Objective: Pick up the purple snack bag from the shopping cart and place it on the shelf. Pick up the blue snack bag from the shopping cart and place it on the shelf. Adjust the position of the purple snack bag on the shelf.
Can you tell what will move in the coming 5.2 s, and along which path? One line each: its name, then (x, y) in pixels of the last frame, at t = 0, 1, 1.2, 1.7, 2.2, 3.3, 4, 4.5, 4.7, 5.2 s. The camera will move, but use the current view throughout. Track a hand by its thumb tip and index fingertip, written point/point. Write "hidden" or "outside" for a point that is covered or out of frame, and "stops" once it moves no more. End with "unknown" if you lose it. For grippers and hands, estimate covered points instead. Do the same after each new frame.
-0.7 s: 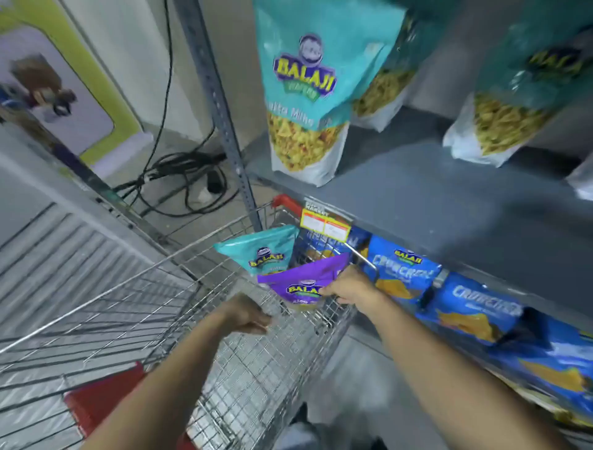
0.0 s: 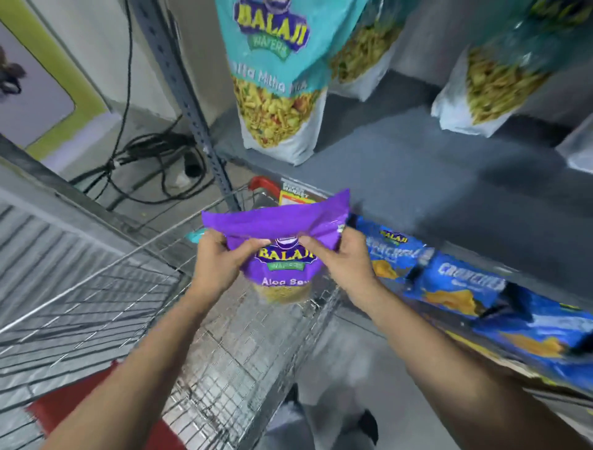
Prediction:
purple Balaji Aloo Sev snack bag: (281, 251) outside outside stops
teal Balaji Khatta Mitha snack bag: (196, 236) (196, 236) (196, 236) (196, 236) (260, 259) (483, 109) (488, 107) (475, 119) (482, 115) (525, 102)
left hand: (270, 241)/(268, 229) outside outside (234, 274)/(229, 285) (229, 253)/(224, 247) outside (464, 170)/(450, 132) (426, 199)/(420, 165) (427, 201)/(420, 164) (513, 240)/(511, 236)
right hand: (298, 239)/(304, 236) outside outside (290, 262)/(287, 260) (257, 245)/(261, 244) outside (485, 175)/(498, 142) (458, 203)/(482, 169) (459, 203)/(486, 165) outside

